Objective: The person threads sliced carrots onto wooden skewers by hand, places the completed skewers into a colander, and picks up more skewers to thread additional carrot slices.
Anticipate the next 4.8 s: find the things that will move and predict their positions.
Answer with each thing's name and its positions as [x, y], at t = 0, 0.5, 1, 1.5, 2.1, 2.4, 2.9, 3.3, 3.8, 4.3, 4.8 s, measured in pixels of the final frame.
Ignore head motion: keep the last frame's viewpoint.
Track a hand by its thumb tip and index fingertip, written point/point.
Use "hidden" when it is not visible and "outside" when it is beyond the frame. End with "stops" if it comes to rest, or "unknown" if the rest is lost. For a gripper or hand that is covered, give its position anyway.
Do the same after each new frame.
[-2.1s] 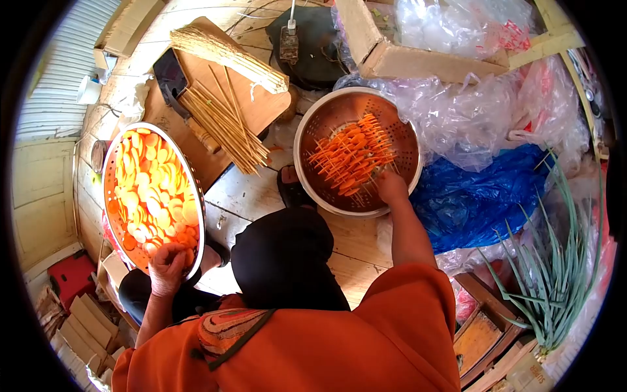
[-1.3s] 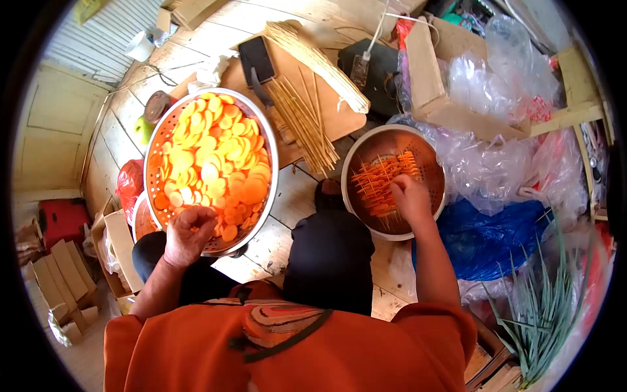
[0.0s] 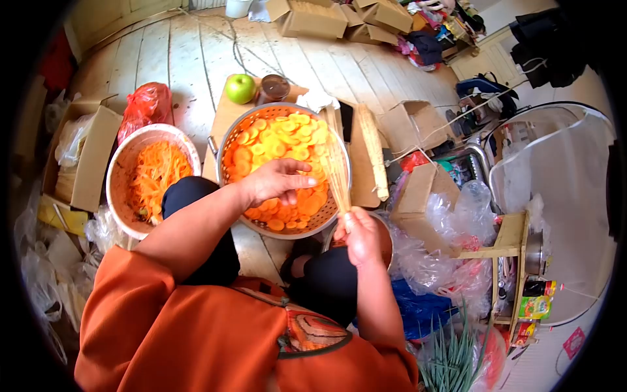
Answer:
bunch of wooden skewers: [338, 176] [290, 208] [316, 221] [354, 221] [328, 220] [317, 224] [303, 225] [300, 225] [300, 226] [304, 226] [311, 229]
round carrot slice: hidden hidden hidden hidden hidden hidden hidden [264, 172] [279, 185] [279, 184] [285, 209]
left hand: [312, 180]/[310, 174] [294, 198]/[291, 202] [327, 212]/[318, 216] [319, 207]/[324, 193] [267, 186]/[265, 173] [265, 182]/[262, 172] [263, 185]/[260, 178] [264, 181]/[260, 177] [274, 185]/[271, 180] [276, 187]/[272, 183] [284, 213]/[282, 207]
right hand: [346, 213]/[339, 217] [311, 237]/[300, 233] [313, 246]/[303, 242] [345, 246]/[336, 242] [322, 253]/[313, 250] [312, 258]/[304, 255] [303, 258]/[294, 257] [299, 257]/[291, 256] [294, 260]/[295, 261] stops

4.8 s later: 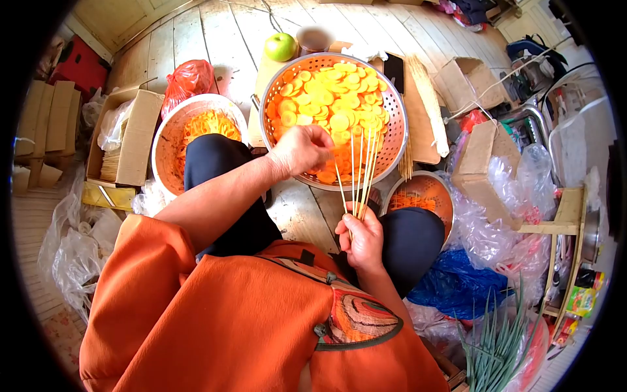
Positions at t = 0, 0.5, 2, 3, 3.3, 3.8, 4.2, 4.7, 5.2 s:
bunch of wooden skewers: [363, 179] [380, 174] [364, 175] [376, 168] [375, 171] [362, 175] [363, 175] [367, 175] [375, 171]
round carrot slice: [333, 155] [355, 196] [342, 205] [352, 195] [351, 198] [342, 204] [342, 204] [347, 200] [352, 196]
round carrot slice: hidden hidden [328, 133] [349, 176] [349, 179] [338, 186] [338, 188] [344, 184] [350, 178]
round carrot slice: hidden hidden hidden hidden hidden [321, 128] [324, 130] [340, 167] [348, 168]
left hand: [332, 159]/[329, 153] [324, 157]/[330, 145] [324, 134]/[319, 130] [312, 128]/[319, 120] [311, 133]/[311, 122] [319, 129]/[315, 126] [320, 133]/[316, 130] [336, 176]/[335, 169] [333, 168]/[333, 161]
right hand: [347, 215]/[346, 210] [356, 205]/[352, 203] [346, 215]/[341, 212] [354, 205]/[349, 202] [354, 208]/[349, 204] [345, 213]/[340, 210] [345, 214]/[340, 211] [349, 210]/[345, 206] [354, 204]/[349, 202]

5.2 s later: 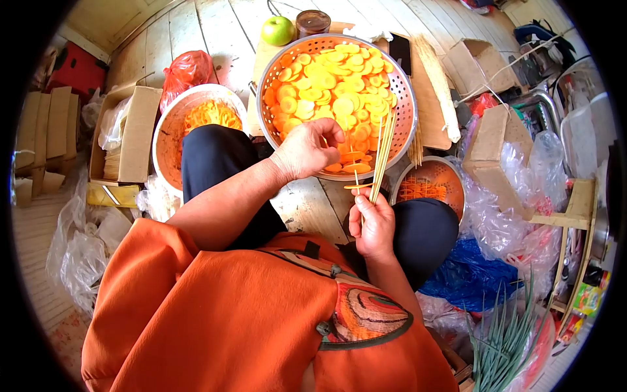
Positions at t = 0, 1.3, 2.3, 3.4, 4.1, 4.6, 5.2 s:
bunch of wooden skewers: [382, 159] [380, 158] [382, 158] [398, 161] [389, 158] stops
round carrot slice: [358, 186] [359, 188] [358, 186] [372, 185] [363, 186] stops
round carrot slice: [356, 168] [359, 175] [359, 175] [373, 173] [363, 174] stops
round carrot slice: [353, 156] [360, 165] [355, 163] [370, 164] [359, 165] stops
left hand: [336, 157]/[337, 149] [348, 179]/[347, 172] [347, 171]/[345, 162] [340, 125]/[330, 117] [349, 113]/[343, 105] [345, 110]/[341, 103] [354, 124]/[351, 119]
right hand: [360, 195]/[355, 193] [359, 196]/[355, 193] [360, 196]/[354, 194] [373, 196]/[368, 191] [364, 196]/[359, 194] stops

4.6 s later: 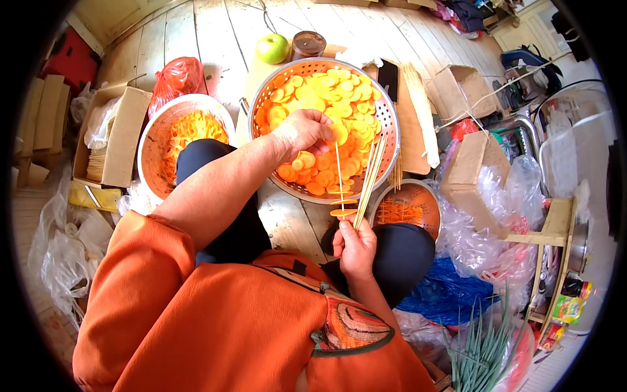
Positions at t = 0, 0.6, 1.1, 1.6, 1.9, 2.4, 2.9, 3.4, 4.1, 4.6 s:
round carrot slice: [340, 192] [344, 191] [350, 186] [351, 187] [350, 187] [345, 189] [343, 191] [349, 183] stops
round carrot slice: [336, 131] [343, 145] [351, 176] [352, 177] [352, 175] [345, 177] [344, 179] [350, 173] stops
round carrot slice: hidden hidden hidden hidden hidden [341, 133] [341, 133] [351, 162] stops
left hand: [334, 137]/[330, 129] [341, 150]/[339, 145] [342, 178]/[348, 170] [331, 135]/[331, 117] [331, 131]/[330, 114] [338, 136]/[334, 128] [338, 136]/[337, 132] [343, 162]/[342, 157] [341, 174]/[341, 165] [341, 171]/[340, 165]

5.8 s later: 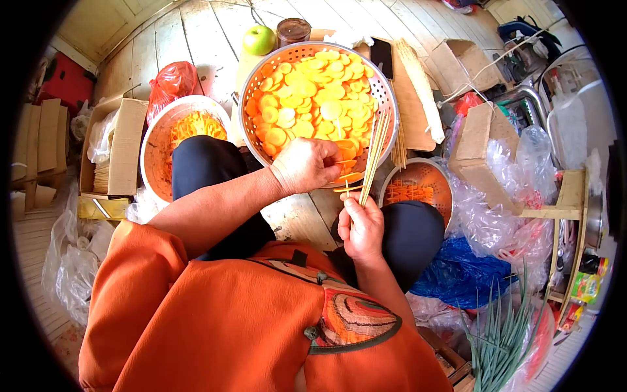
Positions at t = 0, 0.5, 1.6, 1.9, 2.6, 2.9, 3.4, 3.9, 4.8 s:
bunch of wooden skewers: [373, 162] [376, 162] [364, 170] [375, 168] [386, 163] [381, 160] [365, 161] stops
round carrot slice: [348, 188] [349, 187] [344, 204] [351, 199] [357, 193] [354, 189] [341, 196] [340, 198] [344, 194]
round carrot slice: [349, 176] [351, 177] [341, 188] [350, 183] [357, 177] [353, 173] [340, 179] [339, 181] [343, 178]
round carrot slice: [344, 164] [347, 166] [337, 179] [346, 173] [354, 166] [350, 162] [335, 168] [334, 170] [340, 167]
round carrot slice: [346, 153] [347, 154] [336, 169] [345, 162] [355, 154] [350, 150] [332, 155] [331, 157] [338, 155]
round carrot slice: [344, 145] [344, 145] [334, 159] [343, 152] [354, 142] [348, 139] [329, 146] [328, 148] [337, 145]
round carrot slice: hidden hidden hidden hidden hidden [323, 104] [316, 108] [323, 113] [337, 133]
left hand: [337, 170]/[333, 163] [337, 171]/[336, 164] [333, 209]/[337, 203] [328, 198]/[329, 189] [331, 115]/[329, 98] [321, 120]/[318, 108] [313, 131]/[311, 126] [320, 113]/[318, 110] [329, 138]/[326, 132]
right hand: [350, 198]/[343, 198] [350, 199]/[345, 198] [341, 209]/[337, 212] [350, 205]/[345, 208] [357, 198]/[352, 200] [354, 194]/[350, 195] [342, 202]/[339, 204] stops

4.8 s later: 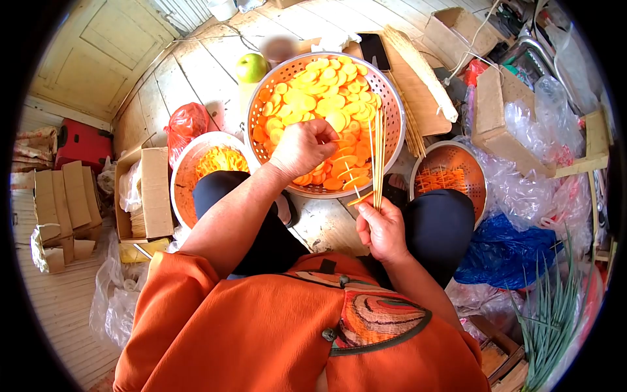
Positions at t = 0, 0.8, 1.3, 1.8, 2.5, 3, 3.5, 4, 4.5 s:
bunch of wooden skewers: [378, 162] [389, 159] [387, 161] [374, 162] [377, 163] [377, 161] [378, 160] [378, 161] [397, 156]
round carrot slice: [361, 199] [369, 192] [368, 196] [358, 204] [360, 202] [359, 200] [361, 198] [359, 199] [373, 189]
round carrot slice: [357, 183] [365, 177] [364, 180] [351, 187] [355, 186] [355, 183] [357, 182] [355, 184] [369, 173]
round carrot slice: [351, 173] [359, 167] [358, 170] [345, 177] [348, 177] [349, 174] [352, 173] [351, 174] [365, 163]
round carrot slice: [346, 162] [355, 155] [354, 158] [339, 166] [343, 165] [344, 163] [347, 161] [346, 164] [363, 151]
round carrot slice: [343, 152] [353, 146] [351, 149] [334, 156] [338, 155] [340, 153] [344, 152] [343, 154] [361, 141]
round carrot slice: [341, 140] [350, 134] [348, 138] [329, 144] [335, 145] [336, 143] [342, 141] [343, 143] [359, 131]
round carrot slice: hidden hidden hidden [320, 125] [328, 134] [331, 132] [338, 134] [339, 137] [358, 123]
left hand: [334, 147]/[330, 141] [321, 138]/[325, 125] [314, 158]/[312, 151] [319, 126]/[316, 123] [327, 142]/[326, 138] [327, 140]/[327, 131] [331, 147]/[328, 139] [331, 147]/[329, 142] [336, 150]/[332, 146]
right hand: [362, 205]/[358, 208] [369, 198]/[365, 200] [370, 200]/[366, 203] [360, 208]/[356, 211] [361, 207]/[357, 210] [362, 205]/[357, 207] [363, 203]/[359, 207] [362, 204]/[358, 209] [375, 196]/[370, 197]

